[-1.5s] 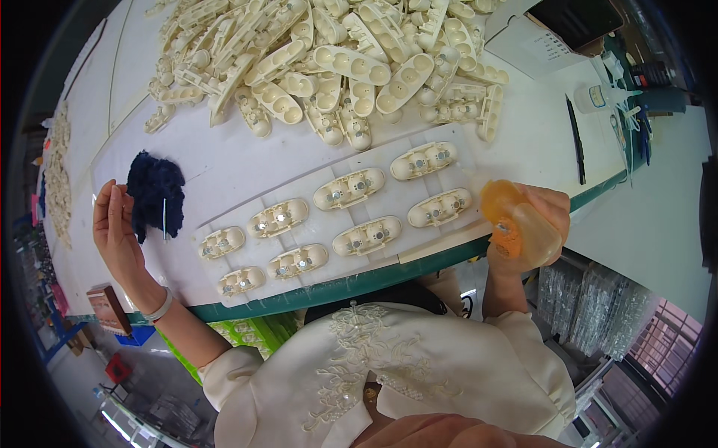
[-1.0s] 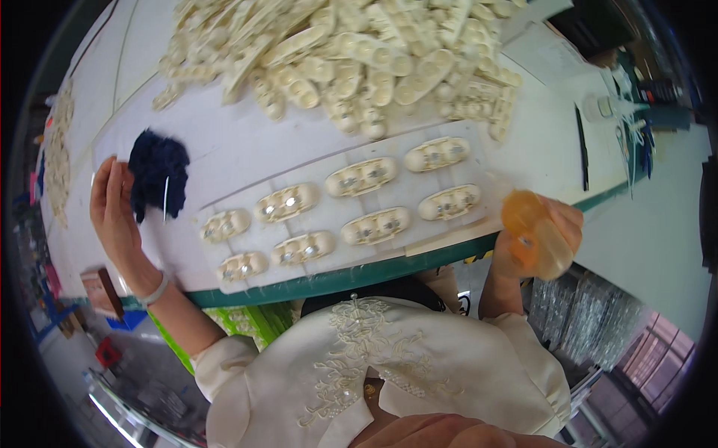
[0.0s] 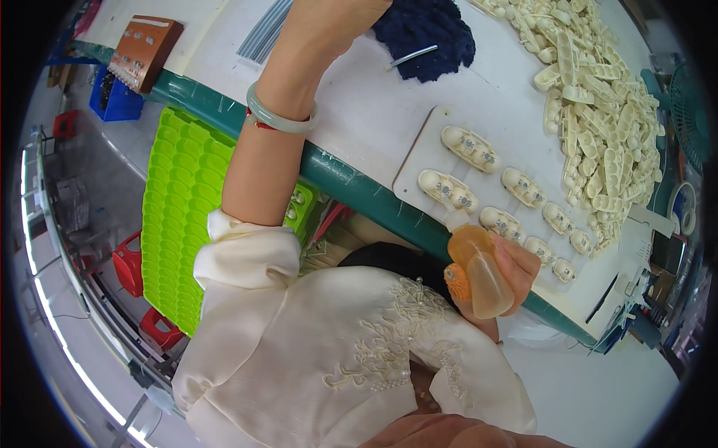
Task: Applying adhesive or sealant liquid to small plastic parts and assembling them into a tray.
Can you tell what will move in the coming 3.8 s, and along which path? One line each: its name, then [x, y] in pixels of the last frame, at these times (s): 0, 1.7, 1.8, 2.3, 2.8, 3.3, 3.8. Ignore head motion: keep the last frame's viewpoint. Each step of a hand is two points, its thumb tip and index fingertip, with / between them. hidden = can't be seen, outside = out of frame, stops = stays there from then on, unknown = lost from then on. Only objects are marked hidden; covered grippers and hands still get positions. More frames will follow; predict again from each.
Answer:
amber glue squeeze bottle: [479, 269] [486, 285] [489, 292] [509, 300] [517, 301] [521, 310] [519, 309]
right hand: [453, 269]/[496, 251] [472, 278]/[502, 274] [472, 285]/[508, 283] [496, 294]/[527, 287] [500, 294]/[531, 287] [508, 303]/[532, 299] [508, 302]/[533, 298]

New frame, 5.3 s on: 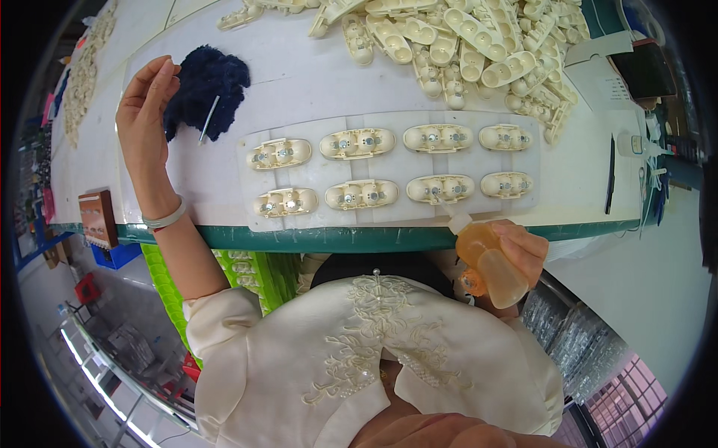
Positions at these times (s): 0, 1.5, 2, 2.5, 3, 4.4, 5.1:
amber glue squeeze bottle: [489, 261] [546, 262] [537, 263] [535, 258] [544, 255] [618, 245] [611, 133]
right hand: [472, 256]/[501, 243] [509, 266]/[555, 242] [513, 258]/[540, 249] [509, 253]/[539, 239] [521, 248]/[548, 240] [607, 236]/[623, 239] [601, 137]/[631, 128]

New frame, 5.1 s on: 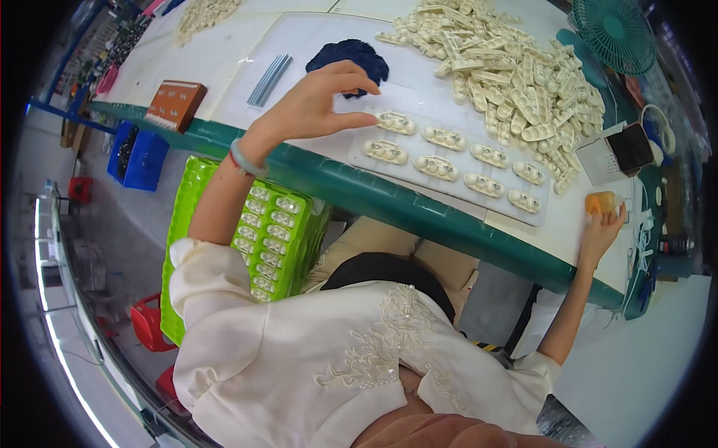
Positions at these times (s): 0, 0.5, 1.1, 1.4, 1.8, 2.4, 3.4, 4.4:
cream plastic part with magnets: [394, 122] [395, 121] [179, 288] [208, 343] [238, 302] hidden [239, 305] [239, 305]
cream plastic part with magnets: [385, 151] [385, 151] hidden hidden hidden hidden [213, 171] hidden
cream plastic part with magnets: [436, 168] [436, 168] hidden hidden hidden hidden [279, 223] hidden
cream plastic part with magnets: [523, 202] [520, 198] [270, 212] [231, 213] [234, 288] hidden [241, 294] [241, 294]
left hand: [367, 121]/[374, 94] [385, 123]/[386, 104] [183, 300]/[181, 293] [211, 352]/[209, 349] [241, 306]/[225, 306] [231, 284]/[219, 277] [200, 206]/[194, 194] [200, 353]/[196, 361]
right hand: [595, 207]/[621, 203] [528, 211]/[531, 191] [281, 219]/[280, 203] [236, 216]/[231, 203] [235, 291]/[235, 278] [262, 298]/[271, 280] [298, 224]/[295, 205] [293, 228]/[290, 214]

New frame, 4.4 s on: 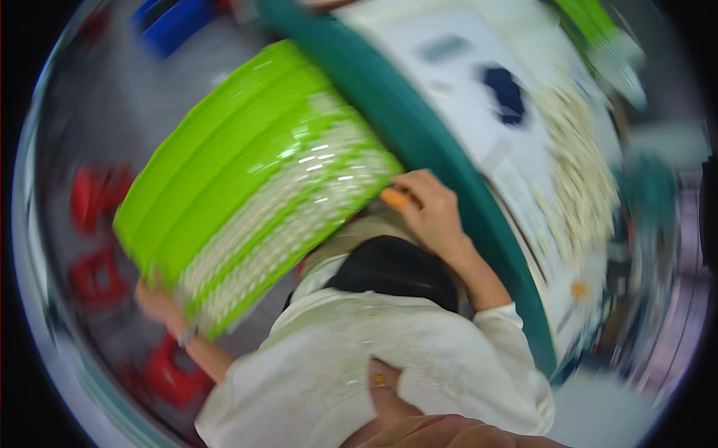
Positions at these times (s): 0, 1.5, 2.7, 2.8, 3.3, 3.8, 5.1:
cream plastic part with magnets: [542, 225] [542, 225] [542, 225] [544, 227] [554, 166] [228, 94] [165, 254]
cream plastic part with magnets: [556, 249] [556, 249] [556, 249] [555, 251] [597, 231] [483, 116] [174, 248]
cream plastic part with magnets: hidden [322, 112] hidden hidden hidden hidden [310, 122]
left hand: [153, 265]/[143, 272] [166, 275]/[164, 276] [545, 226]/[556, 212] [536, 227]/[544, 215] [546, 167]/[550, 158] [236, 119]/[239, 102] [180, 258]/[170, 262]
right hand: [398, 195]/[404, 181] [315, 118]/[330, 108] [555, 276]/[572, 263] [548, 263]/[564, 252] [588, 235]/[595, 232] [489, 140]/[500, 119] [391, 171]/[388, 161]

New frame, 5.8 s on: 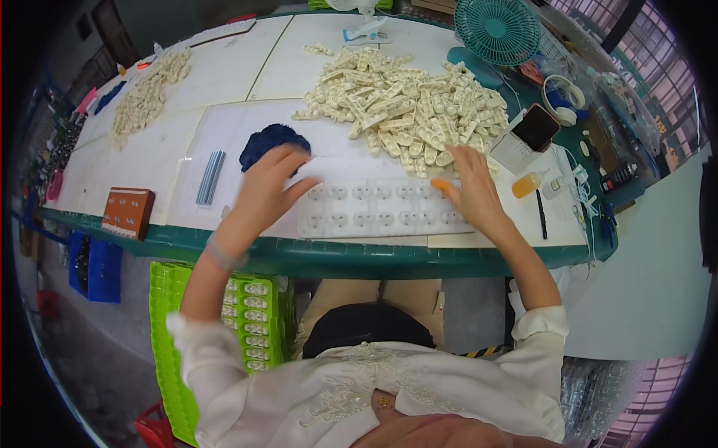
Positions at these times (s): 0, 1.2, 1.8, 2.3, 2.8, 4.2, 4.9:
cream plastic pod shell: hidden [328, 167] [328, 167] [328, 171] [346, 180] [350, 234] [350, 234]
cream plastic pod shell: hidden [379, 162] [396, 182] [412, 180] [414, 181] [443, 195] [444, 189]
left hand: [308, 184]/[303, 160] [319, 195]/[315, 184] [320, 193]/[316, 175] [319, 204]/[319, 178] [328, 205]/[328, 177] [323, 211]/[321, 207] [366, 188]/[380, 149]
right hand: [439, 180]/[449, 155] [390, 176]/[392, 165] [408, 197]/[411, 187] [421, 197]/[426, 187] [422, 197]/[428, 187] [444, 206]/[442, 190] [451, 203]/[443, 182]

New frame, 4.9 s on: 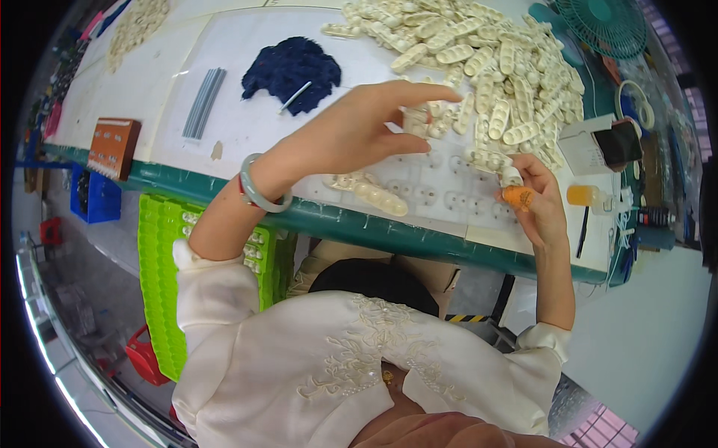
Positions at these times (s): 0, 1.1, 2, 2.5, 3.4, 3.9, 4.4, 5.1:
cream plastic pod shell: [381, 199] [381, 199] [381, 199] [401, 194] [409, 187] [407, 191] hidden hidden
cream plastic pod shell: [510, 178] [512, 179] [466, 164] [512, 178] stops
cream plastic pod shell: [420, 120] [426, 156] [420, 154] stops
cream plastic pod shell: [397, 90] [397, 90] [397, 90] [397, 90] [397, 90] [396, 84] [483, 205] hidden
cream plastic pod shell: [420, 108] [420, 108] [420, 108] [420, 108] [420, 108] [421, 90] [517, 178] [519, 217]
left hand: [420, 152]/[454, 107] [423, 166]/[432, 145] [411, 165]/[420, 135] [382, 208]/[406, 175] [345, 197]/[354, 170] [388, 100]/[398, 77] [456, 210]/[482, 192] [497, 222]/[514, 202]
right hand: [513, 198]/[512, 169] [521, 191]/[526, 176] [480, 183]/[474, 160] [422, 210]/[407, 174] [426, 211]/[415, 182] [424, 111]/[432, 85] [529, 200]/[531, 180] [547, 248]/[542, 228]

